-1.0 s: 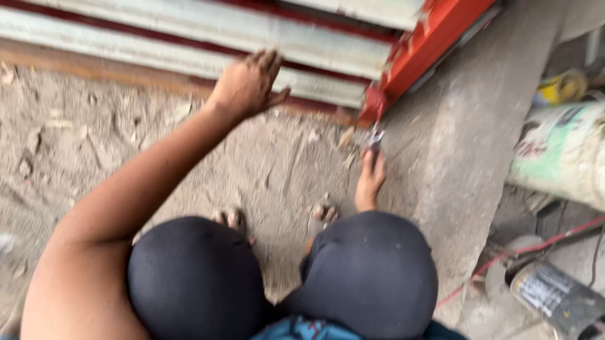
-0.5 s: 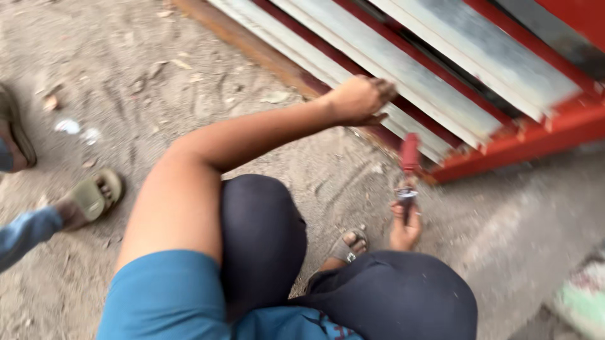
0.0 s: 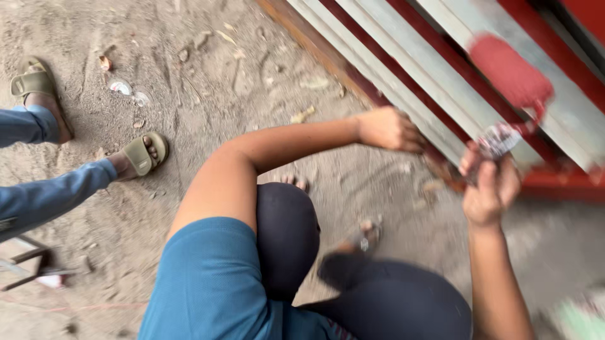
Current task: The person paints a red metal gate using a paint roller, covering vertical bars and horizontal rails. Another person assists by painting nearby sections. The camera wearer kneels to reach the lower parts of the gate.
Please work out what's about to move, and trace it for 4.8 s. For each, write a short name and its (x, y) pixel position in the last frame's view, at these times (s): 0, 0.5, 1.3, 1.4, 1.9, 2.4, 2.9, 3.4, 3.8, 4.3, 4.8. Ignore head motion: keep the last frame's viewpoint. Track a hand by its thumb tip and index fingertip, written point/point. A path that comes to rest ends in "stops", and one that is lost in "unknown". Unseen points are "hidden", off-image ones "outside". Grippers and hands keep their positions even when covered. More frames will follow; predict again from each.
red paint roller with dark handle: (510, 127) (597, 289) hidden hidden hidden hidden hidden hidden hidden hidden hidden
left hand: (413, 147)/(427, 145) (309, 153)/(294, 151) unknown
right hand: (491, 167)/(482, 146) outside/(535, 309) unknown

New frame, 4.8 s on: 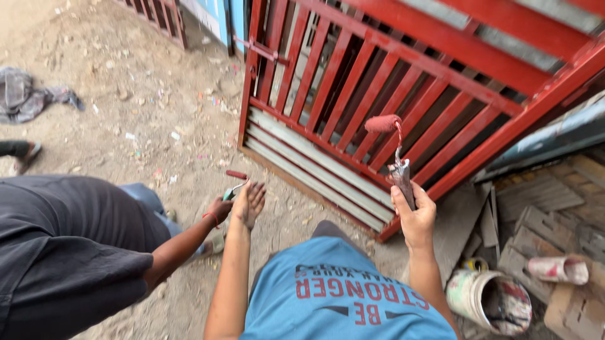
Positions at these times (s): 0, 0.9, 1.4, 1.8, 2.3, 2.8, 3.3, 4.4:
red paint roller with dark handle: (398, 160) (450, 74) (403, 86) (416, 77) (364, 14) (333, 18) (400, 37) (425, 59)
left hand: (248, 179)/(257, 178) (204, 186)/(212, 184) (207, 225)/(199, 230) (204, 292)/(202, 309) (209, 278)/(205, 283) outside (228, 291)/(219, 294) (217, 287)/(204, 285)
right hand: (395, 190)/(393, 180) (449, 94)/(431, 96) (405, 104)/(392, 109) (417, 96)/(403, 98) (367, 47)/(361, 58) (344, 39)/(338, 49) (403, 54)/(391, 59) (429, 78)/(411, 81)

